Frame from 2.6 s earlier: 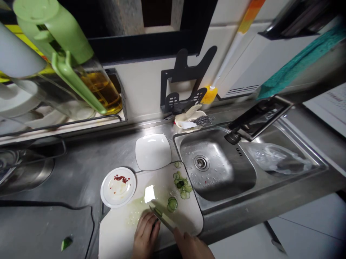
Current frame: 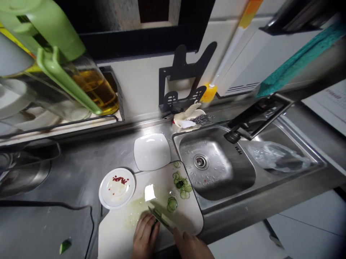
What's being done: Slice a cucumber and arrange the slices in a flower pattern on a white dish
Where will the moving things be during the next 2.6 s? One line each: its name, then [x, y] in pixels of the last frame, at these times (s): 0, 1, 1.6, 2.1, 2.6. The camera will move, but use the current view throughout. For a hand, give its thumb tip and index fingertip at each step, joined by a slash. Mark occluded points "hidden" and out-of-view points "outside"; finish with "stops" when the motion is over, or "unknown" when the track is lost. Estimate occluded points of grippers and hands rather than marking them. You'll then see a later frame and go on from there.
kitchen knife: [163, 222] [156, 213] [162, 221] stops
small stack of cucumber slices: [158, 212] [160, 209] [162, 205] stops
right hand: [187, 242]/[174, 237] [176, 228]/[164, 220] [192, 248]/[176, 237] unknown

